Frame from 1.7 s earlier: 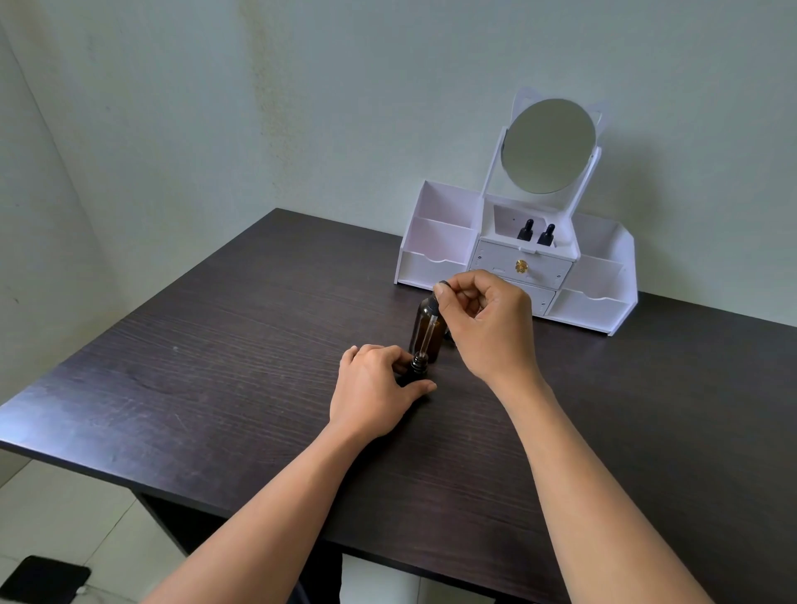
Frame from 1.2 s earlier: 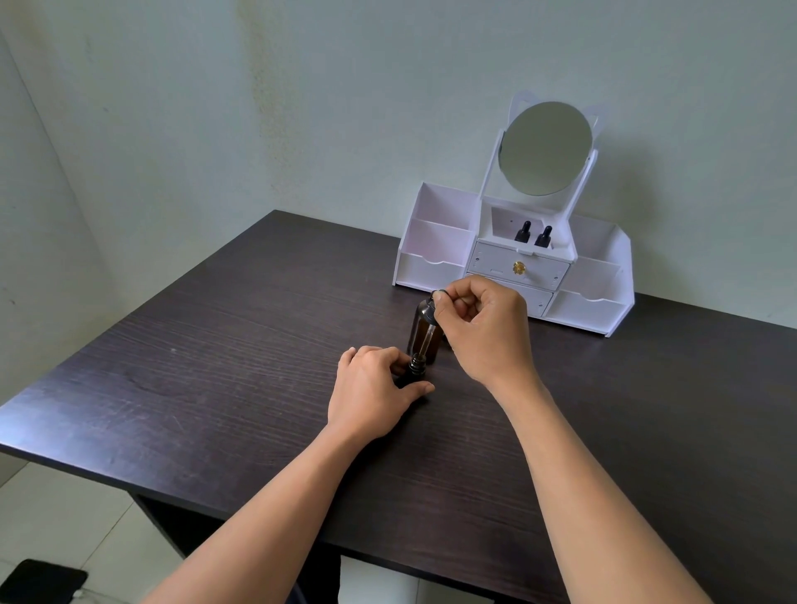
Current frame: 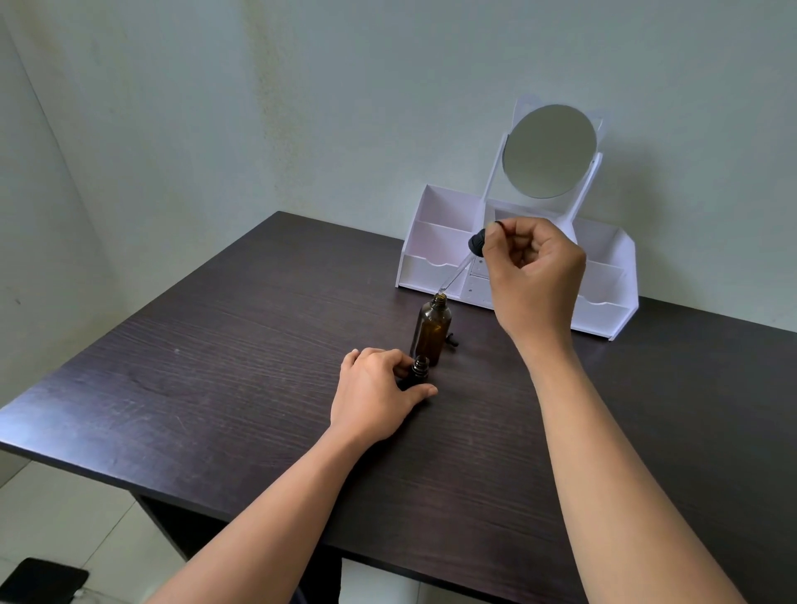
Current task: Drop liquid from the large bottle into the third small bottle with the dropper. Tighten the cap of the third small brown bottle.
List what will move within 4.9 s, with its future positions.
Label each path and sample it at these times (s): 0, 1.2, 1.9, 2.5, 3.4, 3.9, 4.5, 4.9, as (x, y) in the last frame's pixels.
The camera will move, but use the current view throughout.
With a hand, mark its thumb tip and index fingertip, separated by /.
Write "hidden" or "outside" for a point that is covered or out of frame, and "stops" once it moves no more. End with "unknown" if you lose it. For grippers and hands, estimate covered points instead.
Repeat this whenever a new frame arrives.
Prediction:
large black dropper cap: (474, 249) (441, 293) stops
small black dropper cap: (451, 340) (452, 340) (471, 328) (444, 334) (422, 358) (422, 358) (426, 353) (422, 358)
left hand: (435, 378)/(415, 363) (435, 380)/(416, 365) (435, 380)/(417, 363) (436, 380)/(417, 364) (435, 383)/(414, 374) (432, 382)/(410, 379) (436, 379)/(416, 373) (428, 383)/(409, 380)
right hand: (493, 228)/(491, 231) (456, 333)/(461, 331) (484, 329)/(483, 328) (454, 319)/(444, 303) (414, 345)/(425, 345) (411, 352)/(421, 324) (413, 346)/(429, 307) (407, 355)/(427, 314)

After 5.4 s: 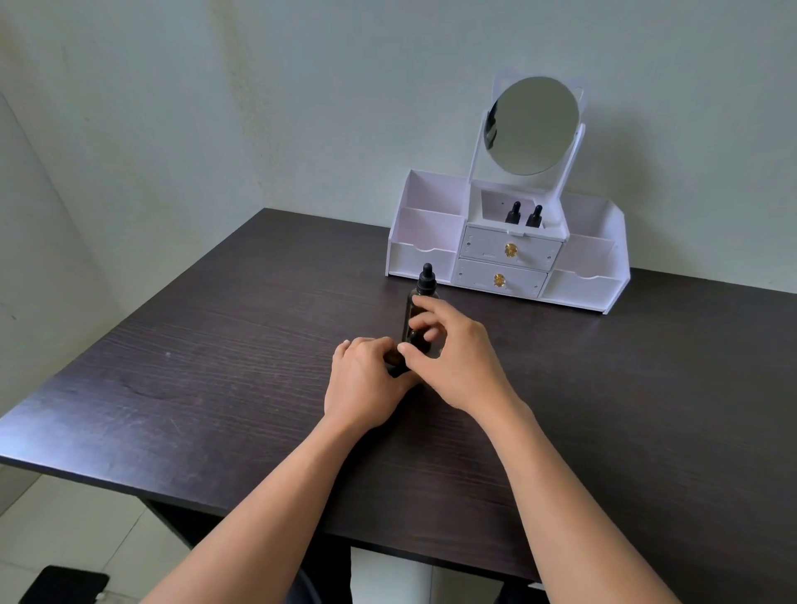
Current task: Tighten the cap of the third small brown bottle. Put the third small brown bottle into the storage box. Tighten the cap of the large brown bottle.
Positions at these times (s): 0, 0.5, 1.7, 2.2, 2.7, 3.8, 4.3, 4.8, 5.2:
small brown glass bottle: (396, 362) (398, 363) (481, 335) (525, 196) (495, 198) (491, 209) stops
small black dropper cap: (411, 344) (412, 341) (494, 307) (548, 173) (506, 174) (496, 197) stops
left hand: (419, 367)/(402, 368) (410, 365)/(399, 367) (434, 372)/(389, 328) (446, 346)/(400, 313) (444, 344)/(401, 310) (445, 341)/(399, 308) (446, 341)/(399, 308) (446, 343)/(401, 309) (442, 333)/(405, 316)
right hand: (402, 344)/(414, 293) (397, 344)/(408, 327) (480, 298)/(480, 300) (539, 176)/(539, 170) (505, 179)/(499, 173) (494, 191)/(496, 192) (518, 203)/(513, 195) (515, 177)/(520, 165) (421, 272)/(426, 251)

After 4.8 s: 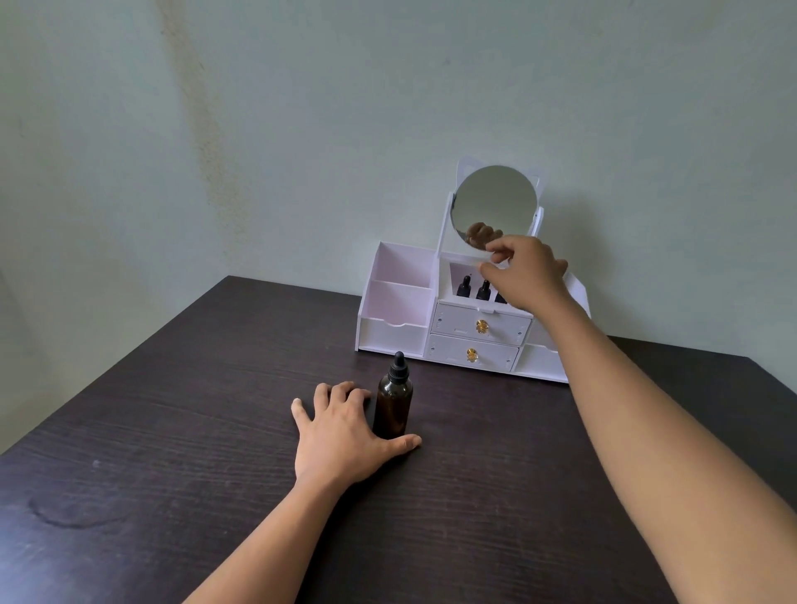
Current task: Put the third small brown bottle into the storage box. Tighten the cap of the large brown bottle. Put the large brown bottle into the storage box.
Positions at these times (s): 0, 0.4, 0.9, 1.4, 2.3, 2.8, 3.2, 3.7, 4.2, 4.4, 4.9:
large brown glass bottle: (392, 407) (392, 407) (392, 407) (392, 407) (392, 407) (392, 407) (392, 407) (392, 407) (396, 394) (416, 364) (416, 342)
large black dropper cap: (398, 366) (397, 363) (400, 361) (399, 363) (398, 364) (400, 362) (397, 362) (397, 361) (402, 362) (427, 328) (422, 313)
right hand: (482, 259)/(486, 247) (392, 362)/(397, 336) (391, 367)/(395, 342) (377, 371)/(396, 332) (409, 372)/(407, 324) (396, 367)/(399, 329) (393, 367)/(393, 327) (378, 367)/(397, 346) (381, 395)/(402, 371) (399, 360)/(421, 343) (402, 343)/(424, 322)

